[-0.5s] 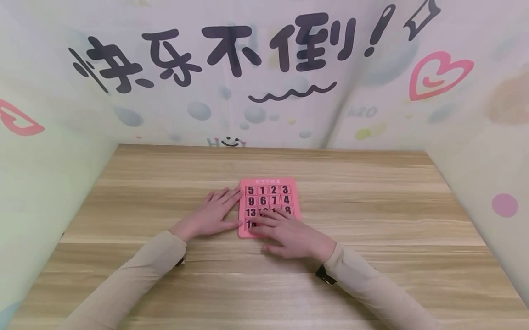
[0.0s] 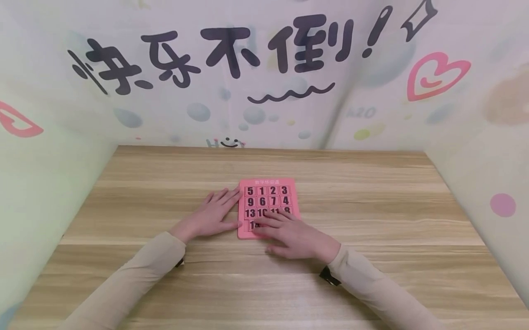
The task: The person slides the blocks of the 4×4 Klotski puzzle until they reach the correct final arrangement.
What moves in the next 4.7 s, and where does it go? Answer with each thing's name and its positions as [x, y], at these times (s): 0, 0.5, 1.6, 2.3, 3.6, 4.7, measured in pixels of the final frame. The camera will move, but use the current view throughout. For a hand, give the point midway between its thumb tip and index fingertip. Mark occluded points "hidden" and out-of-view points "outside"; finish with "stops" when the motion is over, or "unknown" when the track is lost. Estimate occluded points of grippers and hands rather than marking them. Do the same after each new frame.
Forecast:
pink tile numbered 13: [250, 214] [250, 214] [250, 214] [250, 214] [250, 221] [250, 225]
right hand: [259, 239] [265, 239] [261, 229] [255, 225] [257, 235] [258, 234]

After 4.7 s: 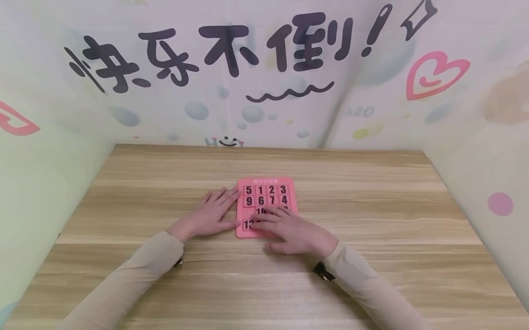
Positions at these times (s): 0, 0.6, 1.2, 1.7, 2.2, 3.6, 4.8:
pink tile numbered 9: [249, 201] [249, 201] [249, 202] [248, 206] [249, 210] stops
right hand: [257, 233] [254, 215] [251, 210] [252, 215] [253, 221] [264, 214] [266, 212]

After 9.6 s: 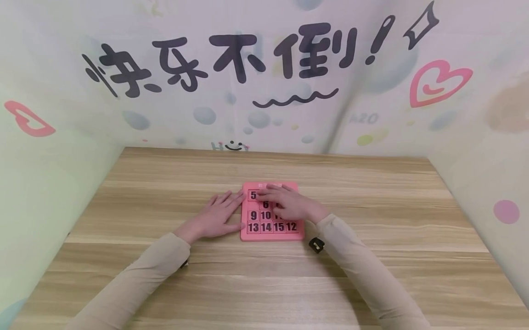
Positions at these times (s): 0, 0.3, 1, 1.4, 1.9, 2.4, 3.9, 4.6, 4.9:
pink tile numbered 6: [265, 204] [265, 204] [265, 204] [265, 204] [265, 204] [265, 204] [254, 204] stops
right hand: [263, 202] [264, 205] [264, 211] [262, 206] [262, 201] [271, 211] [277, 205] [285, 212] [279, 213]

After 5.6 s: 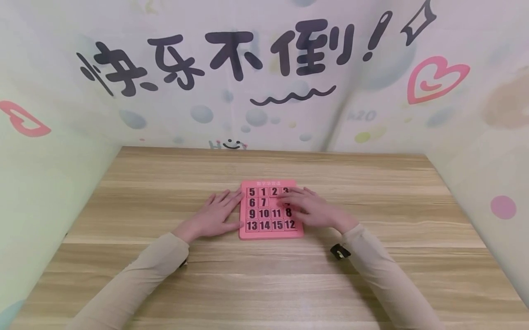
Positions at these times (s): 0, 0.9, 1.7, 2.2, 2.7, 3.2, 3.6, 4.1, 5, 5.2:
pink tile numbered 5: [252, 192] [252, 192] [252, 192] [252, 192] [252, 192] [252, 192] [252, 192] [252, 192] [252, 200] [252, 202]
pink tile numbered 6: [252, 203] [252, 203] [252, 203] [252, 203] [252, 203] [252, 203] [252, 203] [263, 203] hidden hidden
pink tile numbered 7: [264, 203] [264, 203] [264, 203] [264, 203] [264, 203] [276, 202] hidden hidden hidden hidden
right hand: [283, 207] [296, 209] [290, 208] [288, 209] [268, 210] [278, 208] [260, 209] [265, 209] unknown

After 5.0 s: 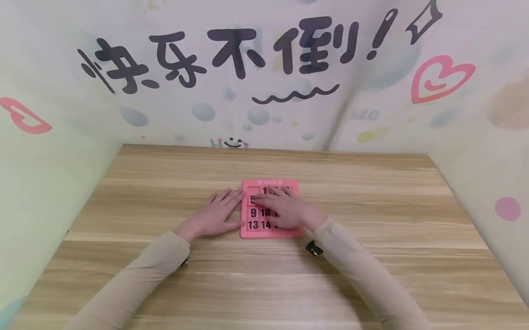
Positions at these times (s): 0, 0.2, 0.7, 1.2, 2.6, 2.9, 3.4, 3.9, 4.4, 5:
pink tile numbered 1: [264, 191] [264, 191] [265, 191] [258, 192] [253, 191] stops
pink tile numbered 2: [276, 190] [276, 190] hidden hidden hidden [272, 191] [264, 192] stops

